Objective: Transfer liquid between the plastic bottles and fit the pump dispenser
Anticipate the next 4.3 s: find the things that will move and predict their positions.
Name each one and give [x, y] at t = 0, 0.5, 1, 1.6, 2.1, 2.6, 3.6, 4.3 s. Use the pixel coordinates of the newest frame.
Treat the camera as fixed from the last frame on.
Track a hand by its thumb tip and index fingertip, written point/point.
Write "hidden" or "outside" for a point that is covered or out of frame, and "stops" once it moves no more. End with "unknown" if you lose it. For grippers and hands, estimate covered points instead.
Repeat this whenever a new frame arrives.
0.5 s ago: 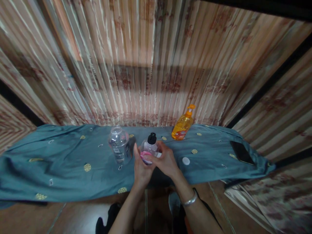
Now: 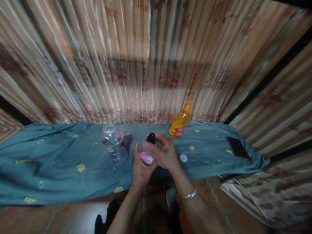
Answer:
left hand: [155, 159]/[138, 143] [148, 160]/[131, 145] [149, 163]/[134, 146] stops
right hand: [145, 143]/[147, 140] [139, 147]/[146, 136] [145, 147]/[151, 140] [149, 145]/[153, 141] [150, 146]/[152, 140] [150, 147]/[152, 140] [150, 147]/[153, 140] [151, 146]/[155, 142]

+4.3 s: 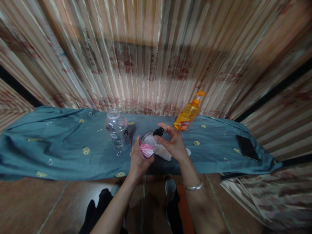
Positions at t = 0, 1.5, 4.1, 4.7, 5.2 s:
small clear bottle with pink label: [149, 145] hidden [161, 135] [166, 132] [161, 134]
black dispenser cap: [158, 132] [194, 148] [195, 153] stops
large clear bottle with silver and orange label: [117, 131] [117, 131] [125, 128] [129, 128] [136, 131]
right hand: [154, 136]/[158, 132] [193, 150]/[194, 148] [154, 148]/[159, 141] [157, 145]/[163, 141] [152, 147]/[158, 141]

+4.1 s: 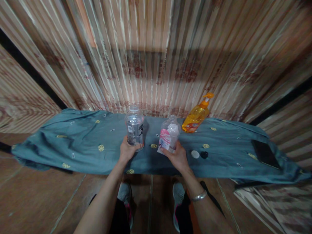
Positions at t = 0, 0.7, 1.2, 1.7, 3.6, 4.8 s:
large clear bottle with silver and orange label: [135, 128] [139, 128] [146, 130] [149, 131] [135, 138] [127, 139]
left hand: [135, 137]/[132, 135] [141, 139]/[139, 136] [146, 147]/[144, 137] [146, 147]/[144, 139] [118, 142]/[124, 140] [110, 140]/[110, 134]
right hand: [162, 148]/[167, 142] [165, 145]/[171, 141] [160, 147]/[166, 142] [159, 147]/[165, 141] [169, 145]/[175, 137] [168, 148]/[172, 136]

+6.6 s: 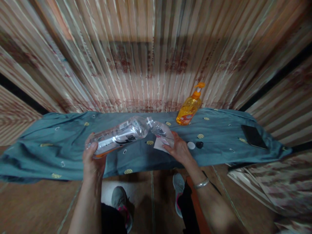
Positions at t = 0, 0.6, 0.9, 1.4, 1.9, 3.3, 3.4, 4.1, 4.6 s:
small clear bottle with pink label: [161, 132] [163, 131] [164, 130] [164, 130] [165, 130] [167, 130] stops
large clear bottle with silver and orange label: [118, 137] [119, 137] [119, 136] [120, 136] [120, 134] [121, 132] [122, 131] [126, 128] [124, 129]
left hand: [99, 141]/[96, 135] [99, 142]/[95, 133] [100, 141]/[92, 132] [102, 142]/[91, 132] [103, 142]/[89, 129] [106, 137]/[92, 126] [106, 135]/[93, 125] [110, 131]/[98, 120] [109, 134]/[95, 122]

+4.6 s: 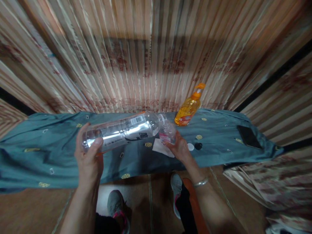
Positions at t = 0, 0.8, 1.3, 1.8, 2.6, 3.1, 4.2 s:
left hand: [104, 138]/[89, 125] [103, 138]/[86, 123] [103, 140]/[84, 123] [104, 142]/[81, 123] unknown

